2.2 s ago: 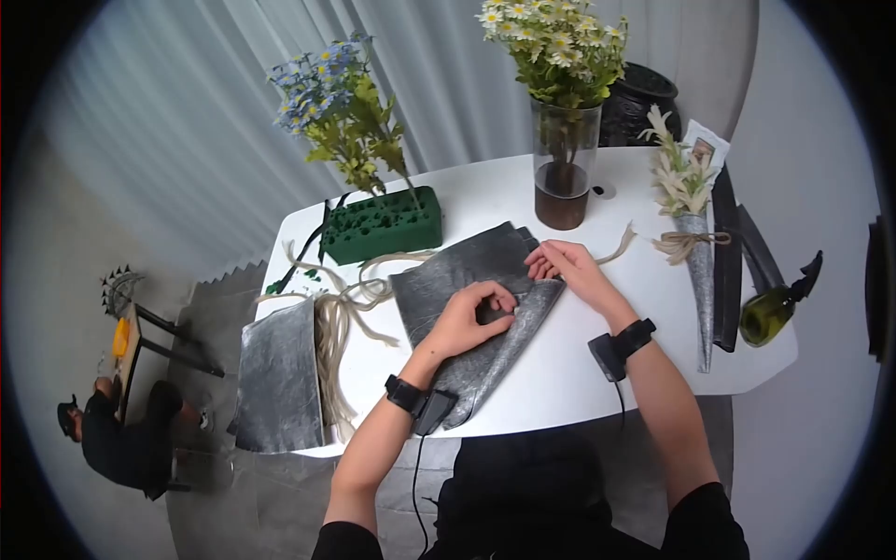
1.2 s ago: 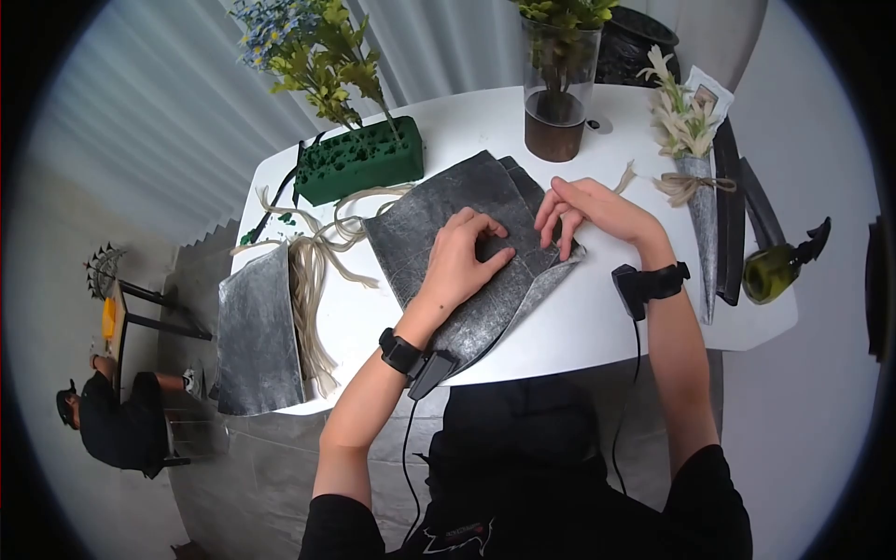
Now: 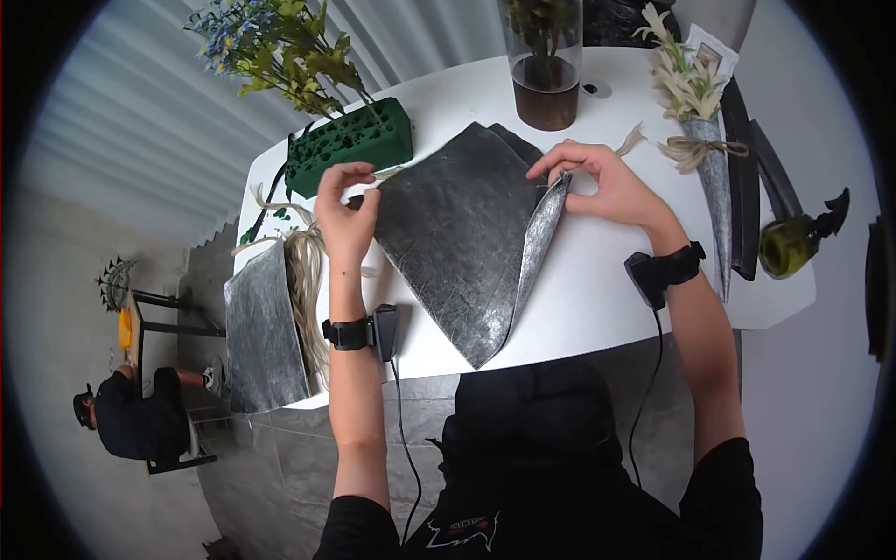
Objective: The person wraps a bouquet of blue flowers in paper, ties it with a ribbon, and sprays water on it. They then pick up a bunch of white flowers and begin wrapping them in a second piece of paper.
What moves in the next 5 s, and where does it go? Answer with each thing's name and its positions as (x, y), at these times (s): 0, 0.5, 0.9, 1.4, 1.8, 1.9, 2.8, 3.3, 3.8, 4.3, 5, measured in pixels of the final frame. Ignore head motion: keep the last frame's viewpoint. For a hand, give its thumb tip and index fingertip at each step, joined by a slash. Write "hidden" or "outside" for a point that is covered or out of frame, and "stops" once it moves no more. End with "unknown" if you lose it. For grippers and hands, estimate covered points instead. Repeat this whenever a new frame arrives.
dark silver wrapping paper: (462, 235) (461, 233) (453, 234) (468, 233) (471, 229) (475, 230) (494, 228) (494, 228) (494, 228) (494, 228) (466, 255)
blue flower stem: hidden hidden hidden hidden hidden hidden (230, 71) (122, 116) (461, 159) (490, 164) (495, 167)
left hand: (370, 188)/(368, 172) (372, 187)/(373, 178) (480, 222)/(485, 212) (508, 260)/(502, 227) (499, 237)/(493, 211) (487, 216)/(479, 194) (270, 88)/(257, 93) (217, 111)/(202, 117) (471, 197)/(457, 197) (493, 186)/(493, 181) (506, 210)/(493, 178)
right hand: (568, 202)/(536, 181) (564, 198)/(535, 172) (549, 209)/(520, 180) (547, 211)/(556, 231) (555, 244)/(557, 233) (556, 244)/(558, 233) (558, 236)/(561, 229) (563, 245)/(559, 230) (571, 239)/(556, 224) (565, 239)/(555, 217) (569, 225)/(543, 204)

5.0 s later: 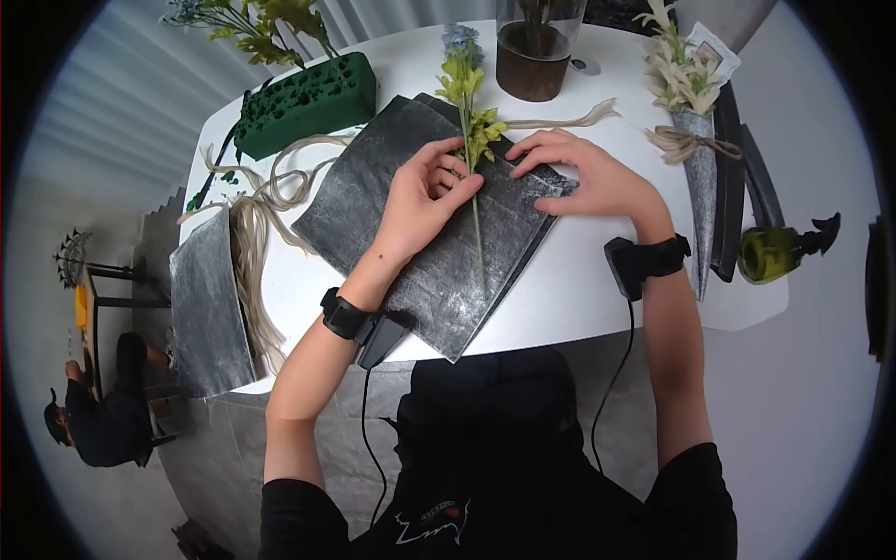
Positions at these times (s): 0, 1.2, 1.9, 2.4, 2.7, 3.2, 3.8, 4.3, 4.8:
dark silver wrapping paper: (434, 231) (441, 226) (461, 225) (462, 221) (469, 225) (464, 223) (460, 237) (439, 223) (440, 224)
blue flower stem: (470, 133) (492, 148) stops
blue flower stem: hidden hidden hidden outside outside outside (439, 87) (464, 124) (469, 124)
left hand: (480, 182)/(467, 146) (497, 215)/(489, 157) (474, 170)/(468, 142) (358, 54)/(327, 23) (368, 64)/(332, 31) (351, 43)/outside (473, 191)/(471, 155) (488, 225)/(495, 189) (490, 226)/(487, 175)
right hand: (548, 204)/(522, 178) (528, 146)/(536, 178) (533, 158)/(553, 180) (531, 161)/(560, 179) (533, 160)/(556, 180) (532, 163)/(559, 179) (529, 166)/(559, 180) (526, 165)/(549, 182) (526, 165)/(547, 183)

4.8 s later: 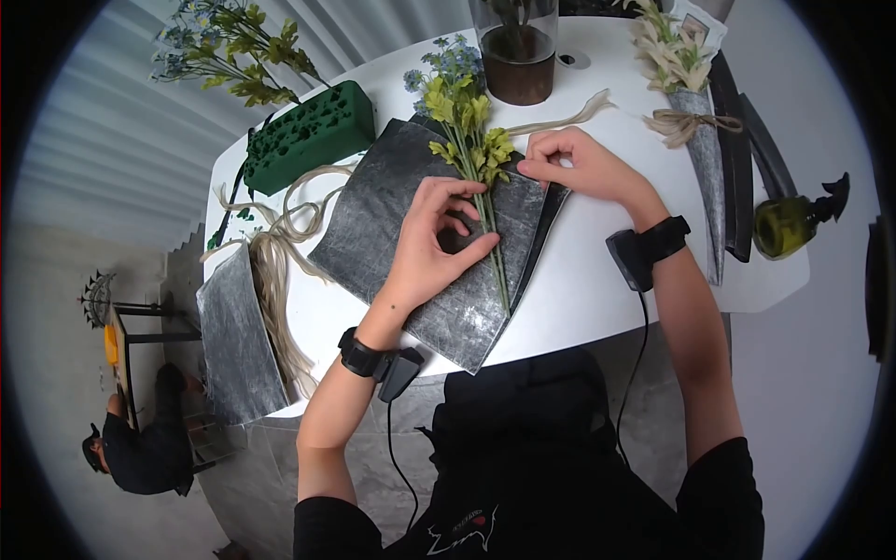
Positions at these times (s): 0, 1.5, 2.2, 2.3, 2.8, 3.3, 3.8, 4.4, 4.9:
blue flower stem: hidden (235, 60) (235, 60) (237, 56) (200, 70) (105, 121) hidden (359, 91) (480, 145)
left hand: (493, 238)/(484, 188) (473, 206)/(468, 195) (289, 89)/(271, 74) (288, 88)/(273, 76) (250, 82)/(230, 73) (147, 132)/(132, 123) (95, 180)/(71, 170) (406, 180)/(386, 148) (486, 192)/(474, 162)

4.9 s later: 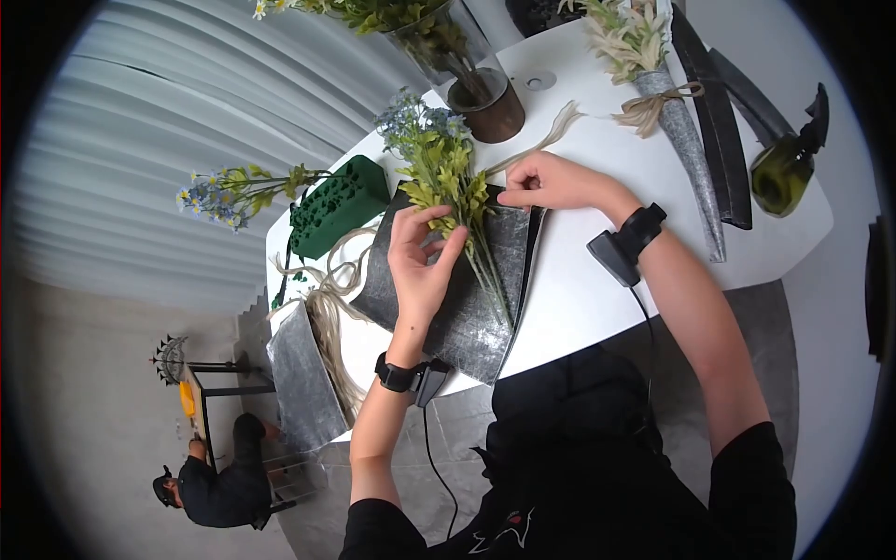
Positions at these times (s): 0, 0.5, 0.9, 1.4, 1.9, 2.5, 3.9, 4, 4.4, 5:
blue flower stem: (255, 188) (255, 188) (255, 188) (255, 188) (255, 188) (255, 188) (391, 201) (424, 203) (443, 197) (417, 191)
left hand: (465, 232)/(449, 210) (478, 241)/(469, 219) (474, 242)/(464, 219) (475, 243)/(468, 220) (474, 241)/(466, 220) (398, 212)/(389, 191) (404, 215)/(382, 174) (430, 223)/(413, 185) (450, 222)/(429, 193) (440, 228)/(405, 199)
right hand: (502, 203)/(533, 206) (501, 203)/(531, 205) (502, 204)/(526, 207) (496, 210)/(489, 205) (498, 222)/(483, 215) (503, 222)/(496, 219) stops

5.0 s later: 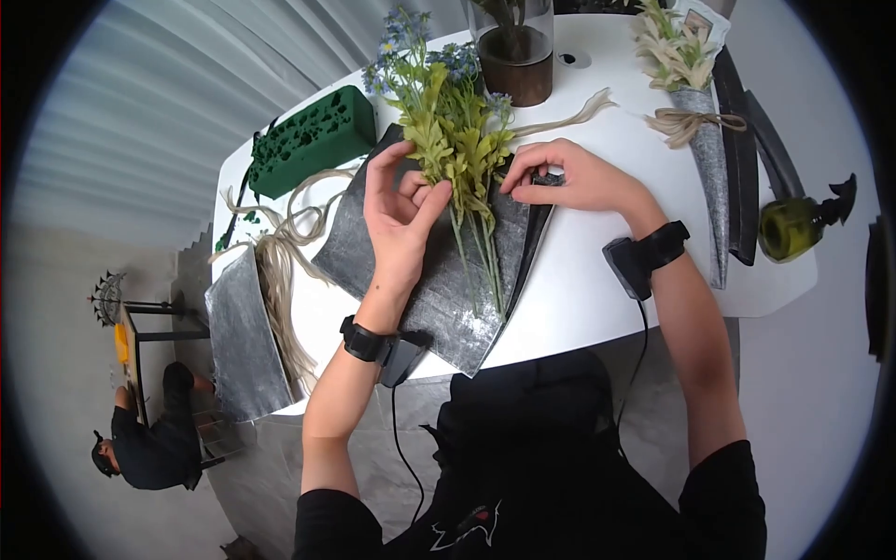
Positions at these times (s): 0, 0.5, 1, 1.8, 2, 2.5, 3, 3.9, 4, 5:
dark silver wrapping paper: (437, 252) (427, 247) (427, 248) (432, 245) (429, 246) (418, 249) stops
blue flower stem: (431, 137) (453, 146) (457, 146) (460, 142) (459, 140) (450, 128) (448, 126) (451, 125) (450, 125) (438, 128)
left hand: (449, 187)/(412, 143) (468, 197)/(453, 173) (474, 202)/(456, 174) (474, 199)/(461, 174) (475, 199)/(462, 173) (471, 203)/(462, 183) (474, 196)/(469, 193) (472, 199)/(467, 188) (468, 199)/(466, 190) (457, 203)/(451, 194)
right hand: (521, 202)/(513, 196) (519, 201)/(511, 194) (565, 209)/(531, 197) (534, 195)/(518, 185) (514, 194)/(500, 182) (489, 204)/(461, 152) (492, 211)/(457, 159) (494, 177)/(493, 164) (494, 180)/(495, 165) (494, 182)/(489, 162)

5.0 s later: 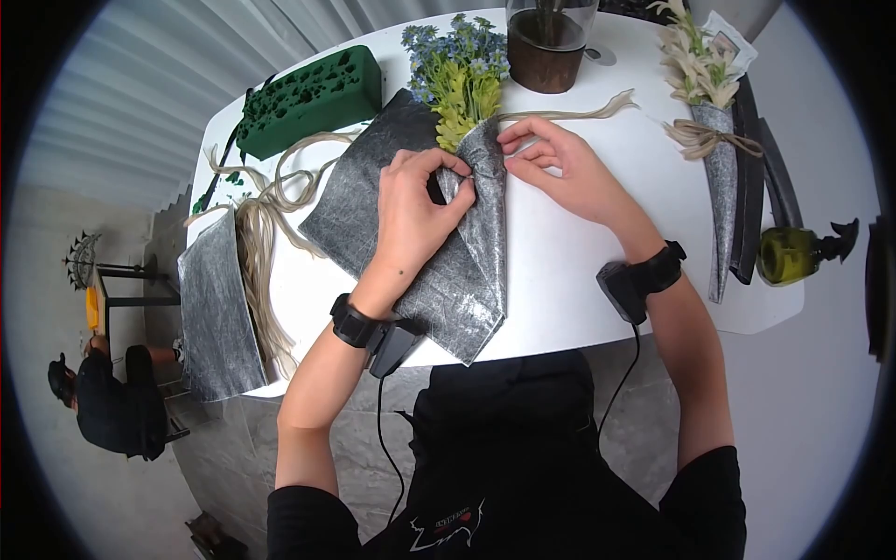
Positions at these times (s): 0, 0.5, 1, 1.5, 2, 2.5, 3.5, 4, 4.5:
dark silver wrapping paper: (417, 224) (418, 227) (424, 228) (434, 227) (412, 228) (369, 232) (440, 265) (433, 263) (441, 247)
blue flower stem: (459, 101) (459, 103) (466, 95) (475, 86) (461, 85) (373, 45) (576, 197) (579, 213) (616, 242)
left hand: (467, 184)/(461, 173) (466, 182)/(459, 179) (477, 187)/(471, 160) (514, 187)/(466, 121) (476, 187)/(413, 116) (391, 200)/(306, 113) (519, 315)/(515, 232) (507, 325)/(511, 207) (505, 318)/(513, 247)
right hand: (510, 166)/(506, 145) (510, 168)/(506, 145) (509, 171)/(506, 149) (514, 159)/(520, 165) (537, 134)/(532, 136) (540, 145)/(532, 131) (607, 282)/(585, 247) (507, 329)/(502, 304) (503, 305)/(519, 280)

